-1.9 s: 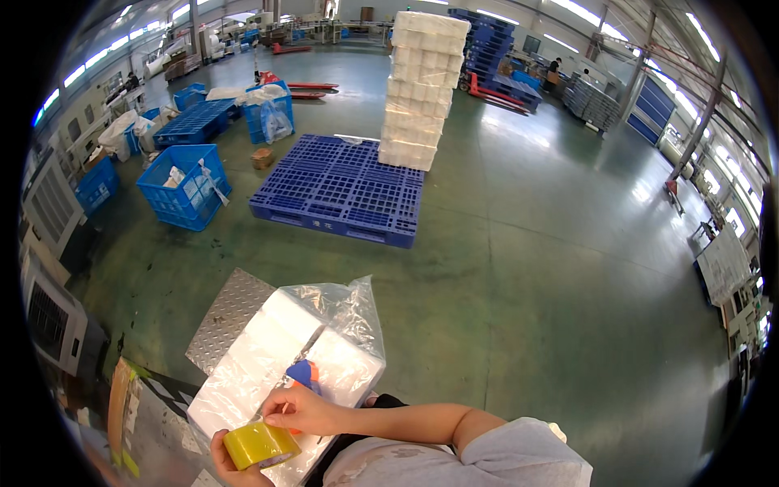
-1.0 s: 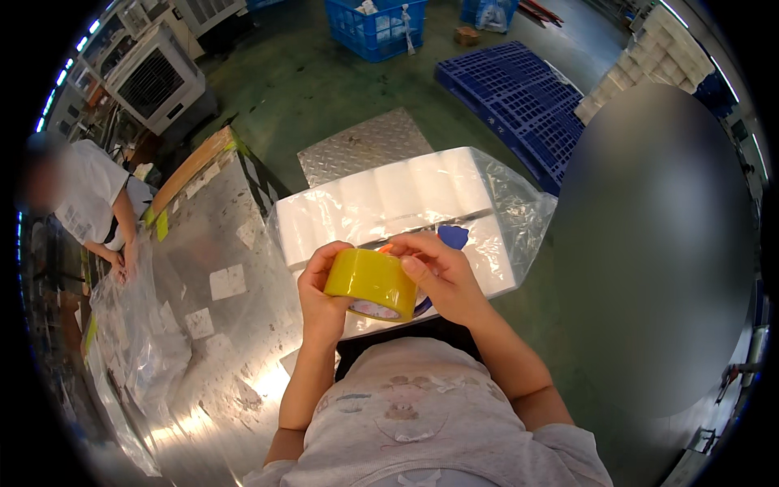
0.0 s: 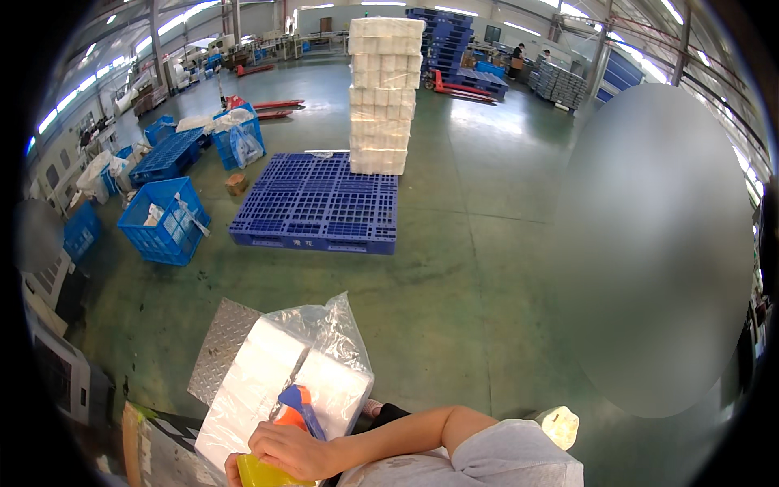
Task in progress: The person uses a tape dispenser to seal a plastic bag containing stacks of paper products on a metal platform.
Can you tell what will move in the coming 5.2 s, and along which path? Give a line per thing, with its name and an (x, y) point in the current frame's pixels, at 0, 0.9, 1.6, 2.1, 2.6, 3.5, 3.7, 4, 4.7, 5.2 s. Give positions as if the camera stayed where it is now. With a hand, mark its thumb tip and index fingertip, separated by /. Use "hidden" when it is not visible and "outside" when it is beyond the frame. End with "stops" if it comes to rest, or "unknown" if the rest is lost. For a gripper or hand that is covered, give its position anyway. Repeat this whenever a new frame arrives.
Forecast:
yellow tape roll: (268, 474) outside (256, 484) outside outside outside outside outside (302, 483) outside
left hand: (256, 473)/(237, 454) (278, 482)/(253, 467) outside (242, 486)/outside outside outside/(259, 472) outside/(257, 471) (273, 480)/(262, 464) (280, 479)/(280, 471) (234, 466)/(249, 467)
right hand: (264, 458)/(265, 455) outside/(250, 480) outside/(235, 476) outside/(249, 474) outside/(265, 480) outside outside/(249, 481) (261, 486)/(244, 467) (255, 471)/(238, 455) (302, 374)/(310, 371)

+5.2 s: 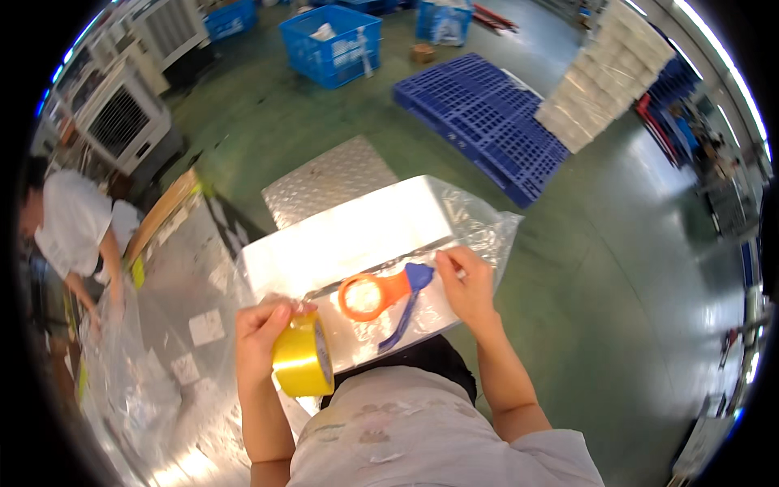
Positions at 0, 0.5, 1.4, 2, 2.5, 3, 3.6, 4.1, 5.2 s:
yellow tape roll: (303, 356) (341, 328) (356, 308) (360, 310) (347, 338) (353, 375) (353, 357) (346, 349) (354, 366)
blue and orange tape dispenser: (389, 293) (384, 297) (387, 277) (387, 277) (363, 298) (335, 342) (350, 311) (360, 315) (348, 316)
left hand: (286, 307)/(301, 316) (317, 283)/(319, 283) (322, 264)/(344, 267) (316, 274)/(336, 268) (295, 275)/(301, 266) (258, 248)/(265, 249) (306, 314)/(305, 287) (304, 316)/(304, 306) (287, 309)/(284, 298)
right hand: (436, 257)/(443, 259) (403, 313)/(444, 269) (397, 321)/(418, 269) (388, 331)/(406, 258) (356, 337)/(369, 265) (347, 368)/(327, 306) (349, 348)/(351, 278) (356, 346)/(366, 278) (357, 353)/(345, 277)

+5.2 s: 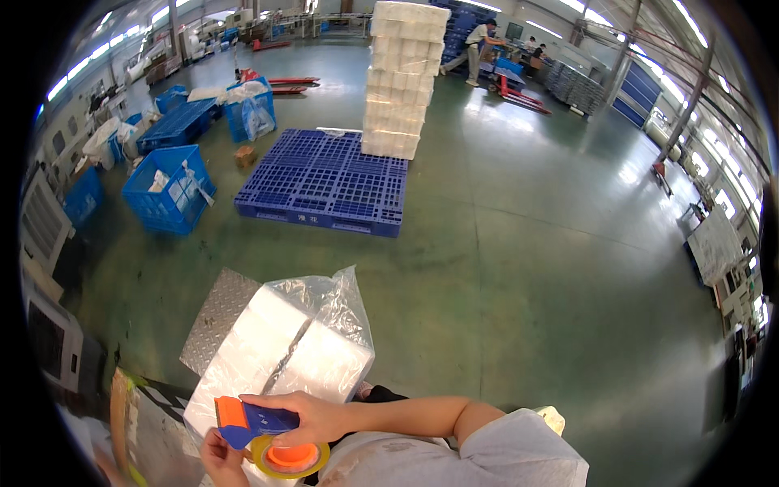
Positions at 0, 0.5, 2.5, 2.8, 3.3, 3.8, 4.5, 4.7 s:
yellow tape roll: (290, 455) (308, 439) hidden hidden hidden hidden hidden (405, 401)
blue and orange tape dispenser: (256, 422) (278, 389) (352, 396) (362, 395) (361, 395) (370, 395) (382, 371) (364, 370)
plastic bag of white paper products: (286, 359) (286, 359) (283, 365) (286, 361) (287, 360) (288, 357) (273, 343) (274, 342)
left hand: (229, 437)/(224, 431) (237, 392)/(234, 400) (236, 321)/(230, 320) (243, 330)/(233, 319) (313, 423)/(289, 382) (335, 406)/(304, 370) (315, 372)/(312, 343) (326, 380)/(331, 361)
right hand: (284, 445)/(243, 397) (307, 414)/(274, 381) (372, 424)/(355, 392) (377, 416)/(359, 391) (379, 417)/(361, 392) (384, 421)/(368, 391) (392, 397)/(388, 371) (372, 388)/(377, 377)

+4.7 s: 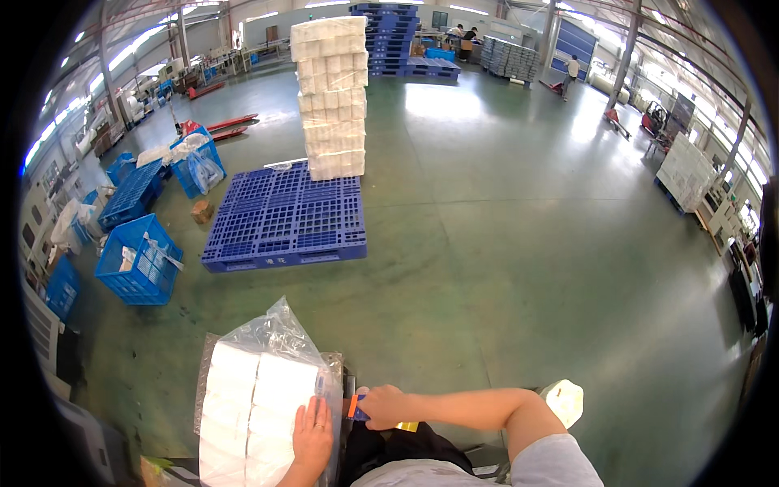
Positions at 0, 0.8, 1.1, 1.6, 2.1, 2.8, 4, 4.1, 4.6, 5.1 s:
yellow tape roll: (408, 426) (431, 415) (423, 423) hidden hidden hidden hidden (407, 447) (420, 402) (371, 375)
blue and orange tape dispenser: (359, 408) (394, 393) (385, 392) (359, 412) (360, 444) (341, 445) (366, 436) (359, 438) (398, 407) (358, 352)
left hand: (326, 428)/(325, 409) (341, 424)/(333, 412) (357, 420)/(350, 422) (319, 392)/(334, 396) (174, 412)/(179, 419) (205, 429)/(204, 425) (318, 444)/(288, 418) (319, 445)/(287, 418) (318, 437)/(292, 414) (280, 330)/(247, 313)
right hand: (372, 424)/(374, 411) (401, 407)/(401, 392) (394, 413)/(387, 385) (381, 431)/(359, 406) (392, 467)/(365, 442) (364, 461)/(335, 441) (394, 451)/(362, 434) (376, 451)/(361, 435) (397, 410)/(395, 403) (361, 361)/(367, 341)

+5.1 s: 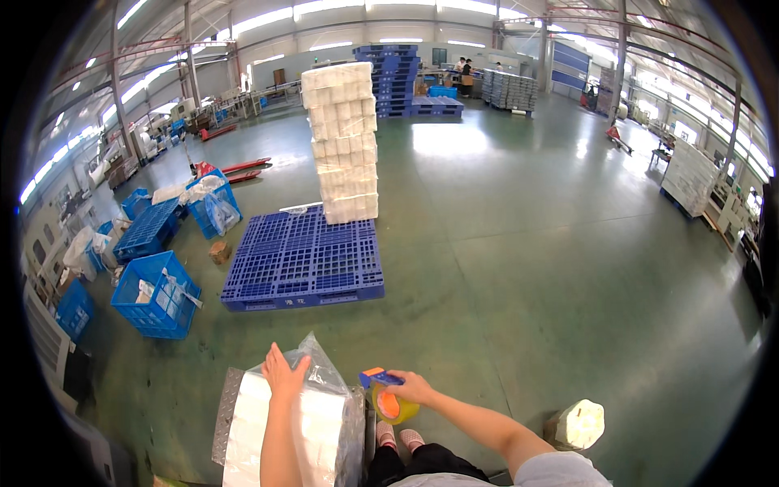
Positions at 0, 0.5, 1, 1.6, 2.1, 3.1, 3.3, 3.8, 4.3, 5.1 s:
yellow tape roll: (394, 403) (389, 386) (370, 387) (349, 371) (321, 402) (315, 429) (318, 428) (250, 448) hidden hidden
blue and orange tape dispenser: (381, 382) (396, 367) (388, 382) (376, 368) (342, 377) (321, 393) (323, 392) (236, 413) (235, 466) (242, 473)
plastic bag of white paper products: (292, 426) (309, 430) (318, 438) (313, 446) (305, 455) (306, 455) stops
left hand: (307, 362)/(275, 347) (325, 359)/(325, 380) (400, 387)/(404, 398) (365, 441)/(353, 439) (354, 465)/(345, 458) (223, 481)/(218, 475) (269, 470)/(260, 463) (301, 480)/(289, 470) outside/(205, 486) (208, 476)/(215, 484)
right hand: (385, 390)/(390, 372) (402, 377)/(389, 375) (395, 395)/(379, 394) (363, 387)/(337, 380) (338, 413)/(316, 410) (332, 426)/(322, 429) (334, 426)/(321, 428) (251, 440)/(248, 422) (255, 478)/(249, 454) (274, 486)/(234, 467)

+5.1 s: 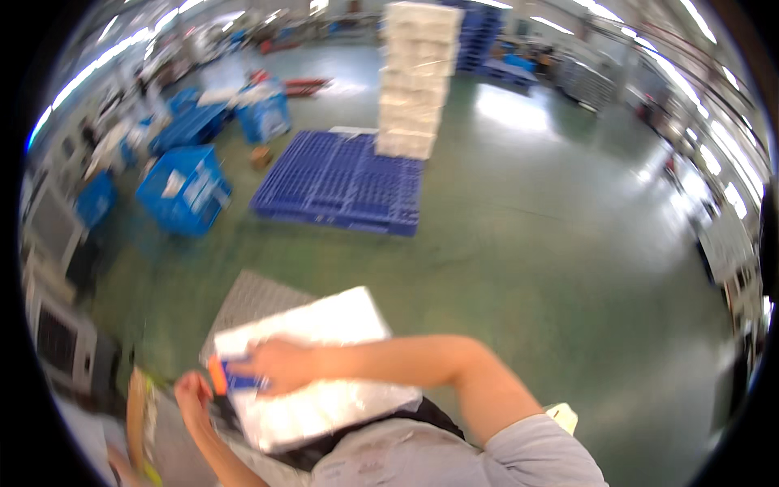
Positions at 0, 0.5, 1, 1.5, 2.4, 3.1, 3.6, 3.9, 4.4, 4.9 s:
yellow tape roll: hidden hidden hidden (347, 346) (448, 337) (421, 350) (392, 364) (357, 380) hidden hidden
blue and orange tape dispenser: (236, 375) (309, 341) (293, 343) (293, 342) (414, 325) (442, 301) (373, 342) (338, 365) (292, 375) (254, 394)
left hand: (195, 373)/(200, 383) (232, 361)/(238, 361) (216, 365)/(214, 360) (413, 374)/(408, 349) (403, 342)/(394, 322) (379, 278)/(408, 292) (344, 325)/(358, 333) (314, 345)/(327, 352) (271, 364)/(284, 370) (241, 386)/(252, 385)
right hand: (266, 396)/(229, 367) (339, 354)/(309, 332) (315, 354)/(292, 337) (316, 350)/(304, 334) (425, 331)/(421, 318) (457, 332)/(448, 293) (412, 360)/(388, 334) (377, 380)/(347, 354) (336, 392)/(298, 366) (292, 405)/(252, 387)

